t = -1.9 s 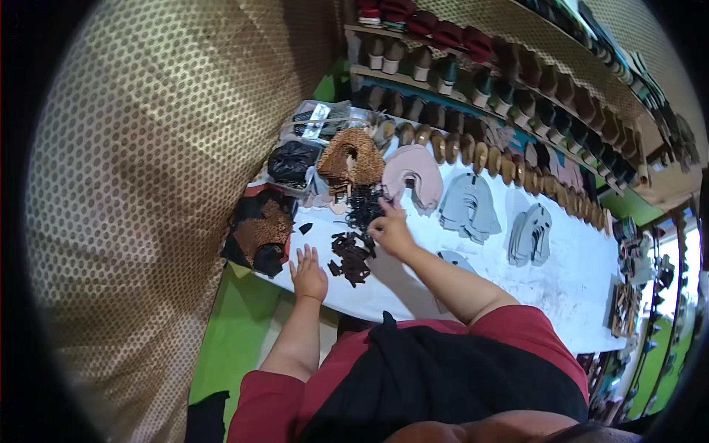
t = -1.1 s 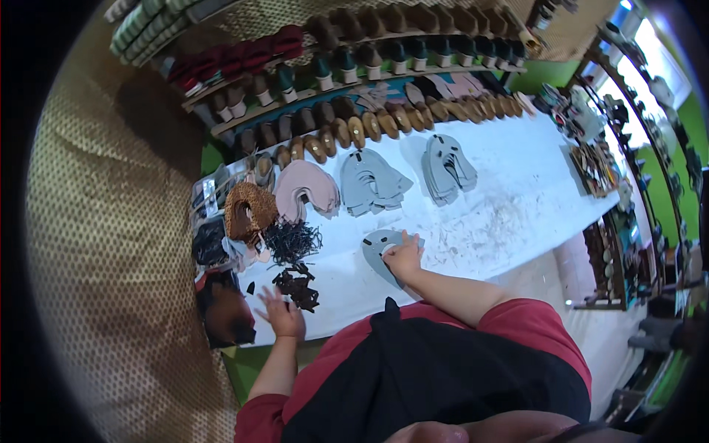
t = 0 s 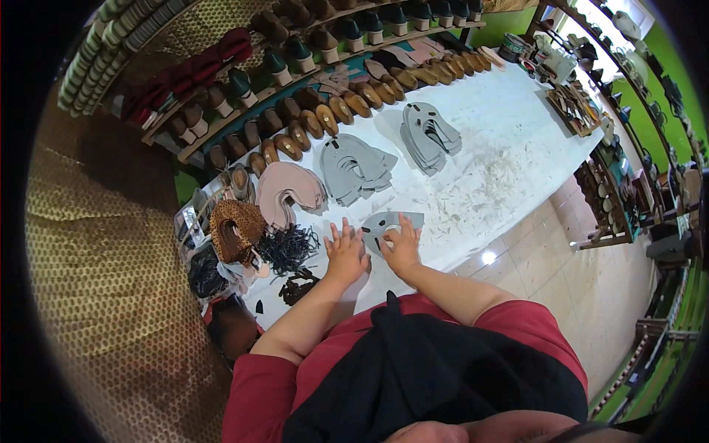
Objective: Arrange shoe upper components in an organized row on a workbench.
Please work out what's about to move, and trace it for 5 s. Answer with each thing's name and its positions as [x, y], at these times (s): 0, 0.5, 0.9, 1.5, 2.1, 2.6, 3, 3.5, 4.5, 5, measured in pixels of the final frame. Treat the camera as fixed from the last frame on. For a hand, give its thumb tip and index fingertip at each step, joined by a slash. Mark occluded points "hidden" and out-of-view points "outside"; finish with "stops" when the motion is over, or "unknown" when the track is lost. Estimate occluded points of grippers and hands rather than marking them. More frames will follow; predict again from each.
left hand: [368, 258]/[366, 233] [370, 244]/[363, 244] [372, 247]/[372, 244] [368, 241]/[369, 238] [367, 233]/[366, 233] [372, 247]/[375, 222] [366, 248]/[370, 219] [367, 248]/[369, 218] [364, 246]/[358, 217] [302, 307]/[268, 296]
right hand: [382, 245]/[386, 240] [383, 262]/[379, 241] [385, 263]/[379, 242] [386, 262]/[383, 244] [386, 261]/[383, 245] [386, 255]/[388, 233] [383, 258]/[378, 241] [378, 249]/[381, 247] [375, 249]/[375, 219] [376, 263]/[367, 236]

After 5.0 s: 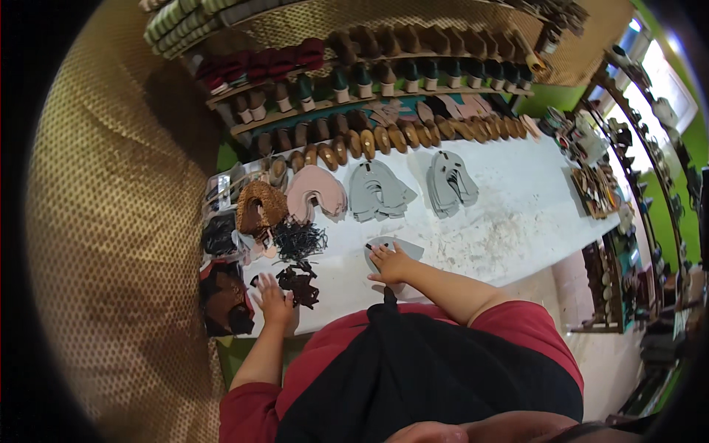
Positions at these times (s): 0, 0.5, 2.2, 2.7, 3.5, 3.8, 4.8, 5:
gray U-shaped shoe upper: [373, 248] [371, 249] [458, 162] [448, 157] stops
gray U-shaped shoe upper: [371, 174] [371, 174] [371, 174] [371, 174] [364, 173] [392, 200] [354, 260] [354, 254]
left hand: [292, 294]/[268, 273] [309, 324]/[266, 298] [307, 328]/[267, 298] [309, 330]/[267, 302] unknown
right hand: [371, 279]/[372, 254] [385, 277]/[374, 260] [458, 159]/[452, 155] [426, 170]/[435, 151] [380, 191]/[379, 187] [399, 211]/[395, 208] [363, 283]/[349, 264] [344, 275]/[337, 263]

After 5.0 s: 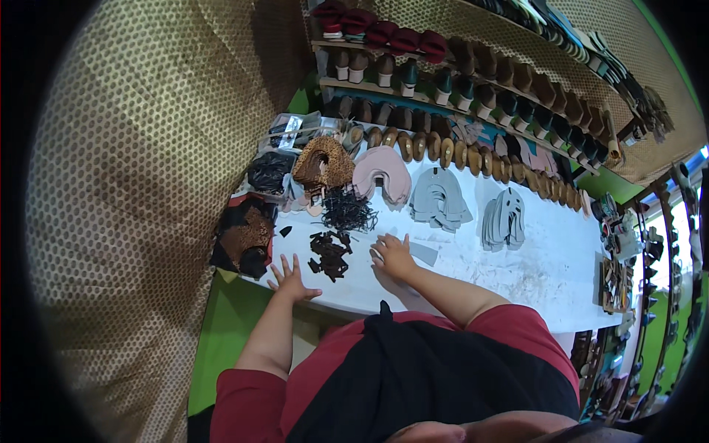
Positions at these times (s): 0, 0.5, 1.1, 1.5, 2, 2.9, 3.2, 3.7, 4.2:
small dark strip: hidden hidden [340, 254] [403, 246] [396, 247] [400, 250] [400, 251] hidden hidden
right hand: [375, 263]/[372, 249] [324, 267]/[325, 262] [342, 256]/[344, 254] [409, 246]/[407, 241] [402, 252]/[401, 250] [408, 266]/[399, 255] [407, 263]/[399, 254] [408, 266]/[402, 258] [411, 262]/[408, 252]

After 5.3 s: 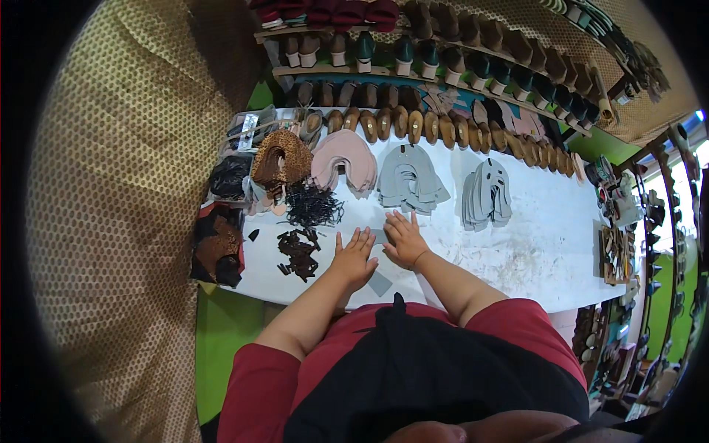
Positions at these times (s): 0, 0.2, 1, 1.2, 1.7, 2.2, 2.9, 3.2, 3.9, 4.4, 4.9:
small dark strip: hidden hidden hidden [312, 272] [362, 259] [369, 251] [365, 250] [364, 248] [363, 259] [363, 259] [364, 252]
left hand: [374, 262]/[371, 235] [351, 268]/[346, 238] [288, 271]/[287, 266] [288, 273]/[287, 269] [327, 272]/[329, 260] [359, 251]/[355, 248] [360, 248]/[358, 244] [361, 251]/[361, 247] [362, 250]/[365, 248] [363, 245]/[363, 245] [365, 233]/[363, 231]
right hand: [386, 246]/[386, 225] [389, 243]/[392, 223] [319, 270]/[320, 256] [314, 278]/[314, 269] [357, 264]/[360, 263] [371, 254]/[374, 255] [368, 258]/[371, 253] [361, 270]/[369, 255] [361, 272]/[370, 263] [362, 270]/[372, 261] [380, 262]/[387, 248]

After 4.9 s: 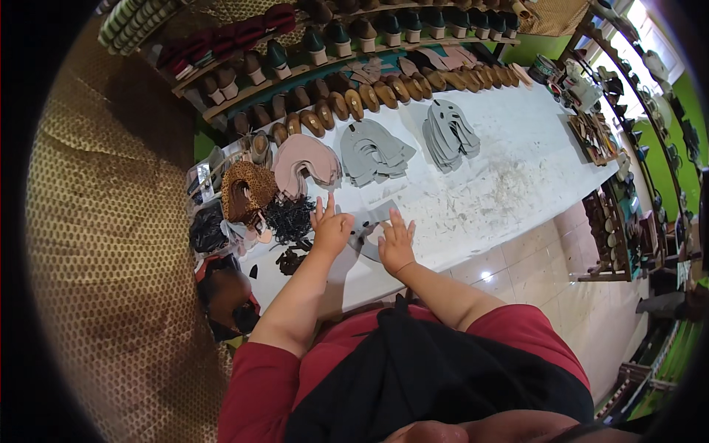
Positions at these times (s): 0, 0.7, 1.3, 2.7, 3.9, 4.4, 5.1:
left hand: [353, 221]/[350, 221] [354, 231]/[343, 220] [373, 243]/[357, 214] [308, 301]/[281, 277] unknown
right hand: [380, 241]/[380, 225] [392, 223]/[386, 216] [387, 232]/[379, 205] [372, 241]/[364, 227] [364, 245]/[368, 220] [366, 243]/[367, 215] [377, 250]/[356, 231]

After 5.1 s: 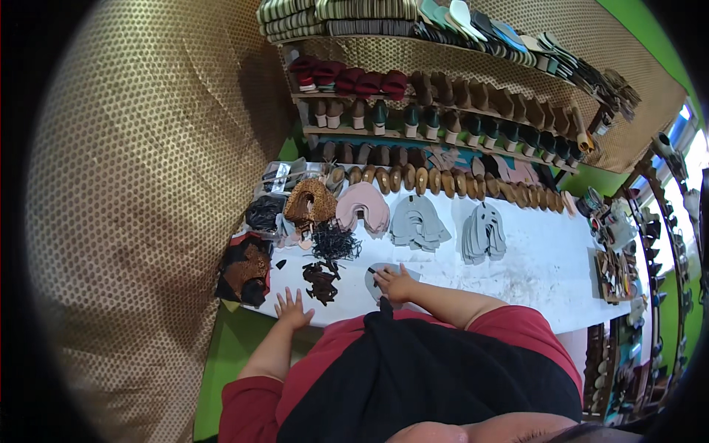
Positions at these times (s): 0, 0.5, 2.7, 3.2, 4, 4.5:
gray U-shaped shoe upper: [376, 274] [374, 275] [487, 258] [487, 215] [492, 227] [477, 218]
right hand: [384, 300]/[375, 279] [383, 305]/[369, 281] [499, 264]/[498, 257] [484, 220]/[483, 214] [499, 227]/[496, 224] [469, 216]/[479, 199]

